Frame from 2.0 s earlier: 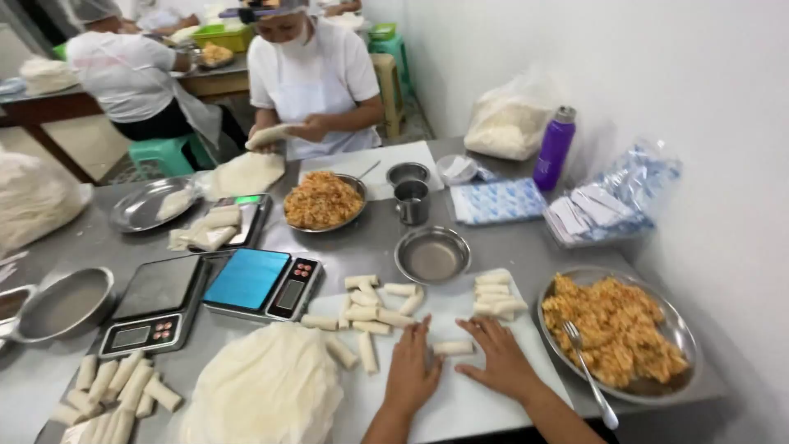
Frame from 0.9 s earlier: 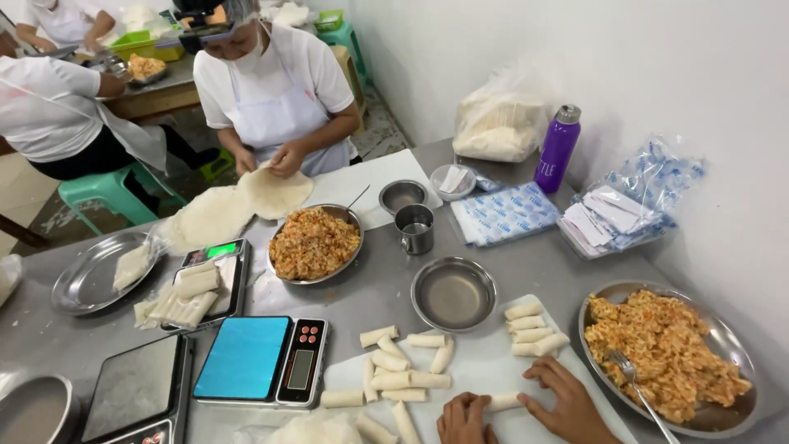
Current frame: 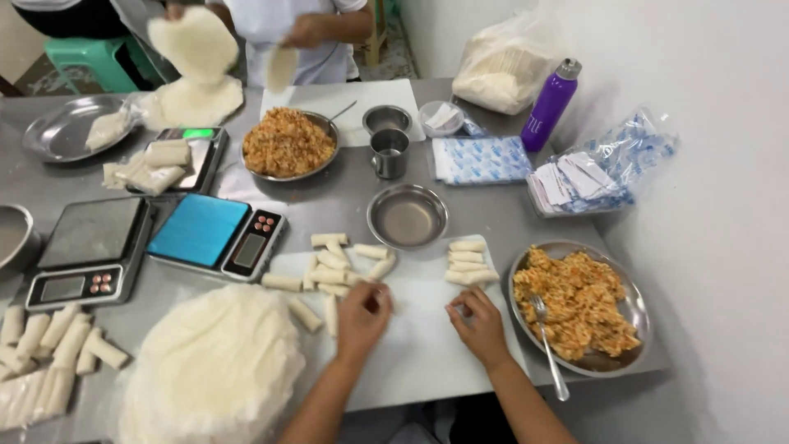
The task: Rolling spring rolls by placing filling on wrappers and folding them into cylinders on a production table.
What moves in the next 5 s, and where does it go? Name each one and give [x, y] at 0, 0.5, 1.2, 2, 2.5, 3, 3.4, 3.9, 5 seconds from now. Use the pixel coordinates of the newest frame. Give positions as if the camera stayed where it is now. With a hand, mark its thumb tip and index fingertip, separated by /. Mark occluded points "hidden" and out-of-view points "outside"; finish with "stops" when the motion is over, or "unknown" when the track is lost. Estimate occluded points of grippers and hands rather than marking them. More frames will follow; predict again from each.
spring roll wrapper: hidden hidden [183, 372] [440, 309] [436, 339] [435, 335] [435, 335] [435, 335] [438, 321]
metal fork: [549, 347] [549, 347] [549, 347] [546, 343] [545, 341] [555, 337] [567, 342] [556, 349] [537, 335]
left hand: [384, 295]/[386, 288] [359, 335]/[354, 301] [153, 356]/[150, 349] [388, 326]/[404, 318] [409, 370]/[427, 354] [439, 402]/[450, 373] [438, 401]/[450, 369] [429, 390]/[442, 369] [425, 330]/[439, 311]
right hand: [448, 306]/[453, 306] [449, 310]/[453, 312] [453, 307]/[455, 311] [479, 316]/[495, 328] [544, 364]/[568, 363] [568, 364]/[579, 369] [583, 370]/[576, 356] [575, 375]/[568, 360] [508, 348]/[527, 339]

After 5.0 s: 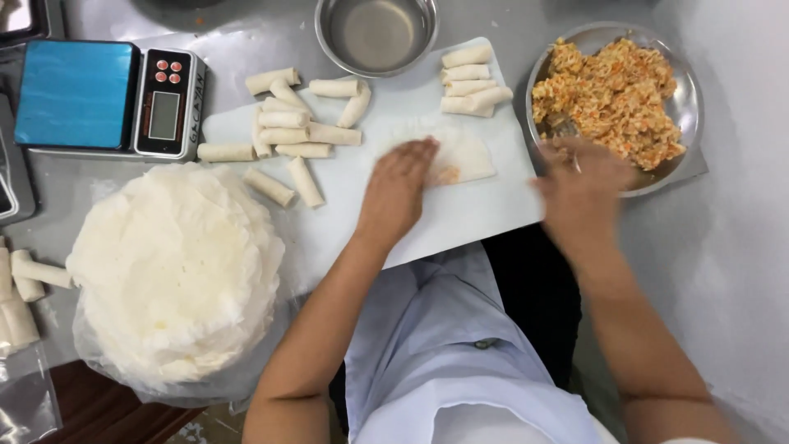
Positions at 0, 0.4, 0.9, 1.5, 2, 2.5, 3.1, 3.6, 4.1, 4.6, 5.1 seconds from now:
spring roll wrapper: [438, 158] [433, 158] [413, 172] [421, 167] [418, 168] [423, 165] [421, 161] [424, 157] [424, 187] [317, 91] [317, 91]
spring roll wrapper: hidden hidden hidden hidden hidden hidden hidden hidden hidden [176, 248] [72, 231]
metal fork: [572, 153] [586, 174] stops
left hand: [422, 172]/[438, 145] [409, 190]/[428, 172] [392, 202]/[397, 189] [439, 225]/[435, 183] [448, 232]/[435, 184] [414, 196]/[428, 180] [403, 165]/[412, 159] [402, 165]/[410, 149] [399, 191]/[391, 149] [193, 256]/[190, 245] outside
right hand: [527, 175]/[550, 160] [470, 163]/[486, 158] [442, 194]/[431, 186] [378, 59]/[393, 64] [409, 175]/[394, 123] [436, 187]/[439, 181] [432, 165]/[425, 153] [432, 162]/[426, 145] [406, 206]/[395, 174] [256, 255]/[239, 228] [208, 286]/[192, 243]

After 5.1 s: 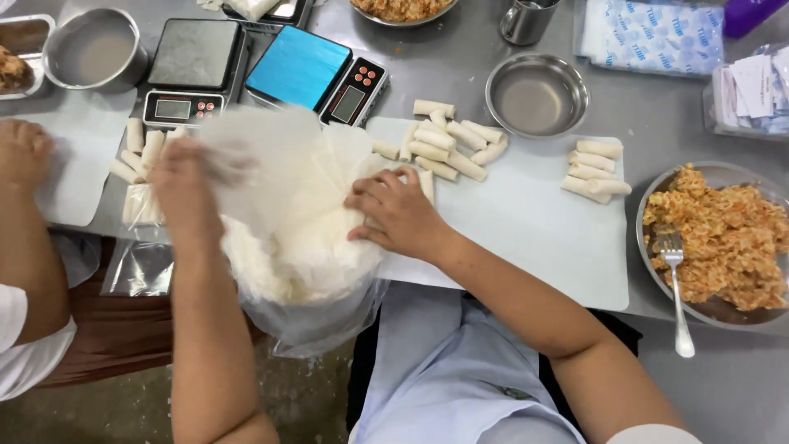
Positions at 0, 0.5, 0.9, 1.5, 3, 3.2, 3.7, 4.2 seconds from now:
spring roll wrapper: [265, 160] [481, 231] [529, 219] [524, 237] [524, 237] [524, 237] [524, 237] [531, 211]
metal fork: [677, 292] [677, 292] [677, 292] [701, 266] [687, 263] [699, 272] [553, 260] [674, 275]
left hand: [192, 156]/[190, 145] [458, 236]/[455, 203] [490, 247]/[511, 242] [504, 264]/[506, 219] [493, 282]/[497, 282] [494, 281]/[498, 282] [492, 279]/[494, 280] [511, 244]/[537, 224]
right hand: [345, 238]/[347, 203] [479, 176]/[491, 170] [571, 263]/[563, 263] [719, 312]/[704, 278] [700, 303]/[684, 293] [703, 304]/[696, 302] [586, 278]/[564, 267] [552, 255]/[570, 221]

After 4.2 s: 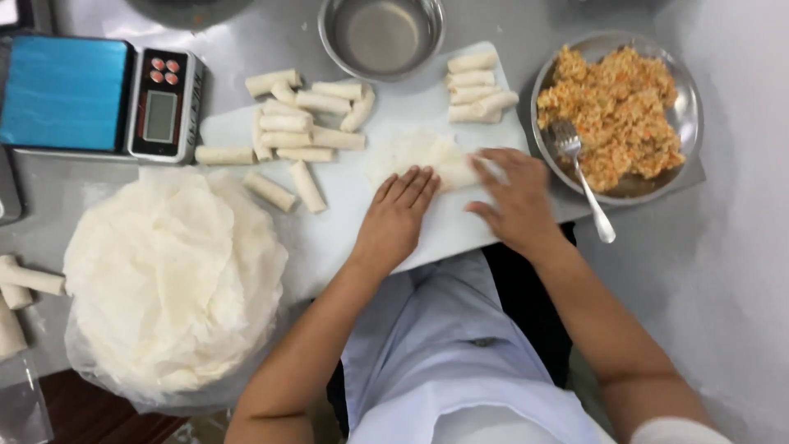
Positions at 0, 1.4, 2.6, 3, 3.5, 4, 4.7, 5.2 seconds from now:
spring roll wrapper: [425, 163] [417, 174] [416, 177] [414, 167] [412, 155] [412, 147] [359, 174] [359, 174]
spring roll wrapper: hidden hidden hidden hidden hidden hidden [199, 247] [201, 225]
left hand: [419, 207]/[436, 177] [437, 239]/[433, 197] [392, 217]/[409, 198] [399, 196]/[407, 169] [394, 173]/[398, 149] [398, 169]/[395, 124] [116, 256]/[121, 244] [205, 231]/[198, 219]
right hand: [463, 205]/[468, 159] [381, 89]/[379, 43] [440, 202]/[429, 195] [430, 188]/[428, 172] [420, 169]/[415, 144] [410, 179]/[406, 122] [284, 261]/[266, 240] [205, 239]/[206, 192]

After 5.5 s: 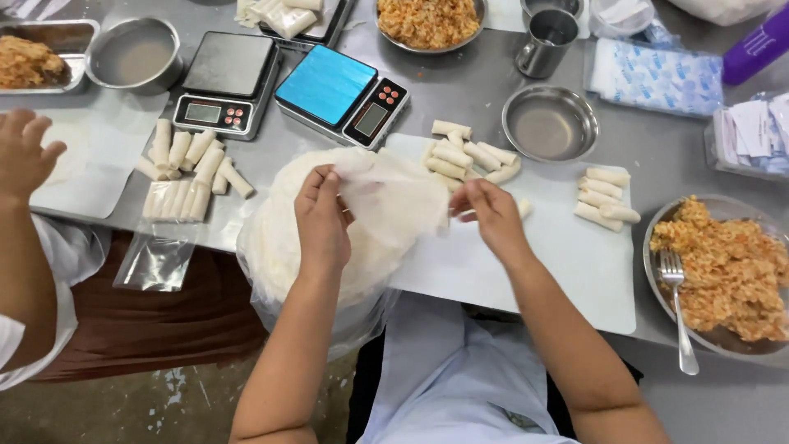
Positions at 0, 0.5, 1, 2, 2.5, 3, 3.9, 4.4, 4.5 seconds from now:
spring roll wrapper: [523, 208] [489, 157] [481, 174] [469, 197] stops
spring roll wrapper: [392, 197] [423, 194] [563, 216] [538, 260] [538, 260] [538, 260] [541, 238] [533, 233] [528, 232]
metal fork: [678, 311] [678, 311] [678, 311] [711, 303] [684, 302] [573, 285] [678, 311] stops
left hand: [337, 175]/[344, 173] [406, 162]/[421, 164] [520, 216]/[529, 200] [522, 311]/[543, 297] [512, 299]/[531, 293] [511, 300]/[518, 297] [523, 273]/[547, 267] [507, 262]/[527, 247] [497, 255]/[510, 242]
right hand: [470, 181]/[455, 197] [470, 171]/[485, 122] [609, 251]/[605, 242] [713, 343]/[704, 322] [690, 326]/[673, 330] [595, 299]/[586, 293] [563, 264]/[570, 250] [549, 259]/[563, 261] [539, 263]/[544, 254]

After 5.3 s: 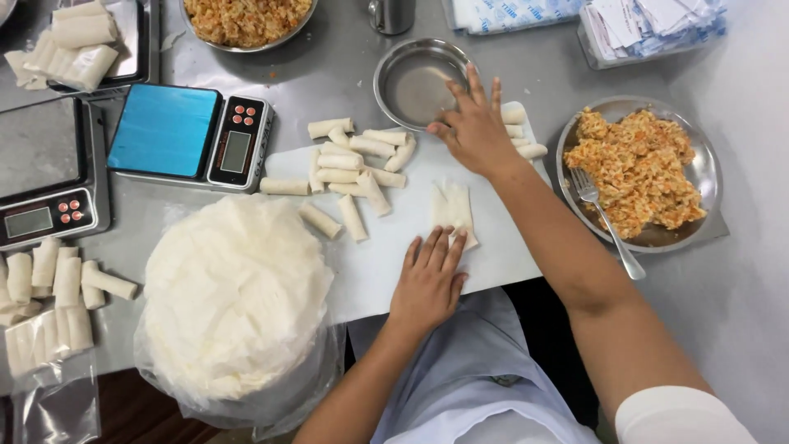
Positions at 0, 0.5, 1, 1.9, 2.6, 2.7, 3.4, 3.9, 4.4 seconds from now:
spring roll wrapper: [454, 216] [452, 213] [449, 214] [455, 203] [459, 201] [460, 212] [288, 140] stops
spring roll wrapper: hidden hidden hidden hidden hidden hidden [232, 293] [416, 274] [447, 217]
left hand: [465, 272]/[463, 234] [465, 267]/[465, 227] [440, 248]/[451, 229] [428, 215]/[446, 196] [444, 213]/[445, 181] [442, 223]/[445, 192] [160, 265]/[182, 268] [352, 231]/[366, 239] [435, 263]/[438, 230]
right hand: [426, 125]/[435, 120] [448, 212]/[436, 165] [462, 247]/[462, 234] [463, 213]/[462, 198] [460, 218]/[462, 177] [452, 232]/[450, 199] [302, 279]/[283, 237] [441, 256]/[437, 242] [477, 235]/[475, 223]

